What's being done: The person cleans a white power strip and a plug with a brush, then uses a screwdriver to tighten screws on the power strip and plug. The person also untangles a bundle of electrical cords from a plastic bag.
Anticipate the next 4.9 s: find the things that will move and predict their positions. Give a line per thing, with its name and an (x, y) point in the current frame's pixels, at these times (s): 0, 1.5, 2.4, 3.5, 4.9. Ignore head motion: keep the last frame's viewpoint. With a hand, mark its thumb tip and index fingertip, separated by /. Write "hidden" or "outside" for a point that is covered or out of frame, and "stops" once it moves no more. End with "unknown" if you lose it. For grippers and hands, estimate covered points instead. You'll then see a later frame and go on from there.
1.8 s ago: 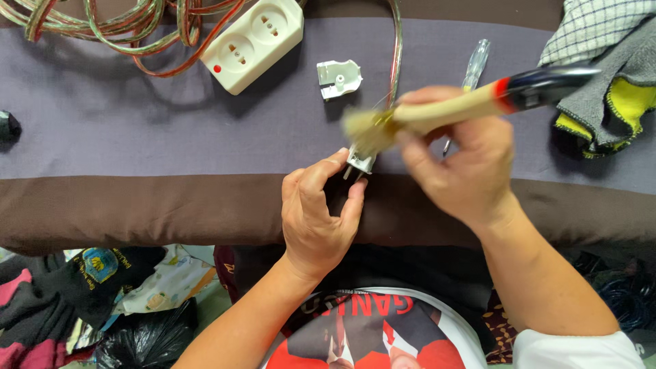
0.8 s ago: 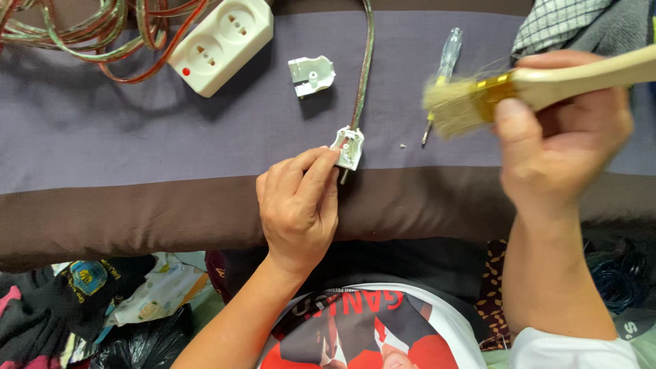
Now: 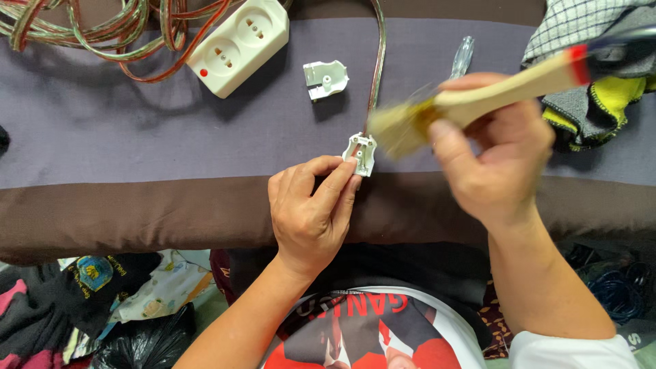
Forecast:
wooden-handled paintbrush: (497, 94) (445, 113) (466, 69) (502, 39) (502, 39)
white open plug on a cord: (360, 155) (352, 157) (356, 155) (347, 156) (352, 137)
white plastic plug cover: (326, 79) (326, 79) (326, 79) (319, 78) (422, 103)
left hand: (357, 179)/(352, 161) (362, 178)/(349, 165) (357, 182)/(347, 160) (310, 123)/(292, 127) (342, 157)/(349, 138)
right hand: (433, 126)/(444, 94) (413, 136)/(420, 103) (449, 96)/(446, 69) (328, 98)/(323, 69) (420, 122)/(432, 86)

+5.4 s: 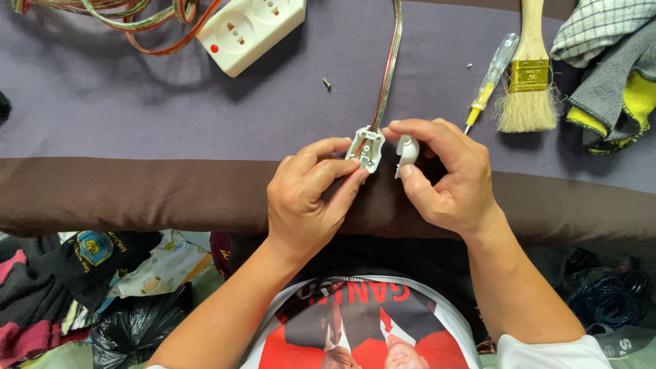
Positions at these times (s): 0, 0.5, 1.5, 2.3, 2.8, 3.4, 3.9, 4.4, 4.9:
wooden-handled paintbrush: (531, 43) (531, 43) (488, 106) (562, 61) stops
white plastic plug cover: (407, 154) (442, 100) stops
clear and yellow screwdriver: (488, 86) (488, 86) (488, 86) (480, 77) (486, 120) (409, 165) (406, 172) (416, 167) (414, 168)
left hand: (362, 172)/(355, 163) (361, 180)/(355, 172) (365, 178)/(351, 172) (365, 174)/(350, 127) (372, 186)/(369, 131) (374, 178)/(366, 121) (375, 173)/(364, 125) (378, 168)/(361, 123) (375, 168)/(359, 123)
right hand: (409, 164)/(402, 125) (499, 90)/(518, 44) (425, 130)/(446, 109) (472, 81)/(495, 38) (475, 129)/(514, 86) (416, 167)/(473, 151) (417, 168)/(470, 161) (441, 174)/(456, 160) (438, 173)/(452, 166)

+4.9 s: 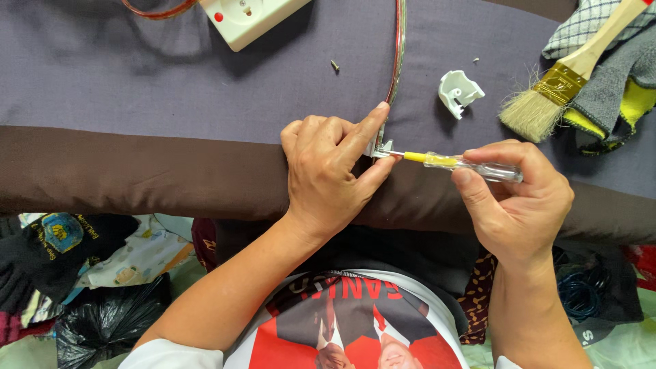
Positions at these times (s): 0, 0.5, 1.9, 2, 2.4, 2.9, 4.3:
white open plug on a cord: (378, 145) (381, 145) (380, 130) (379, 124) stops
clear and yellow screwdriver: (457, 164) (458, 167) (484, 160) (486, 161) (474, 155) (468, 154) (435, 155)
left hand: (393, 158)/(384, 106) (395, 161)/(388, 109) (385, 158)/(380, 102) (383, 148)/(385, 93) (382, 148)/(384, 120) (384, 152)/(384, 123) (375, 143)/(377, 125)
right hand: (458, 168)/(474, 162) (460, 171)/(478, 162) (475, 162)/(506, 151) (475, 160)/(512, 150) (455, 152)/(491, 147) (447, 153)/(482, 140) (425, 175)/(442, 149)

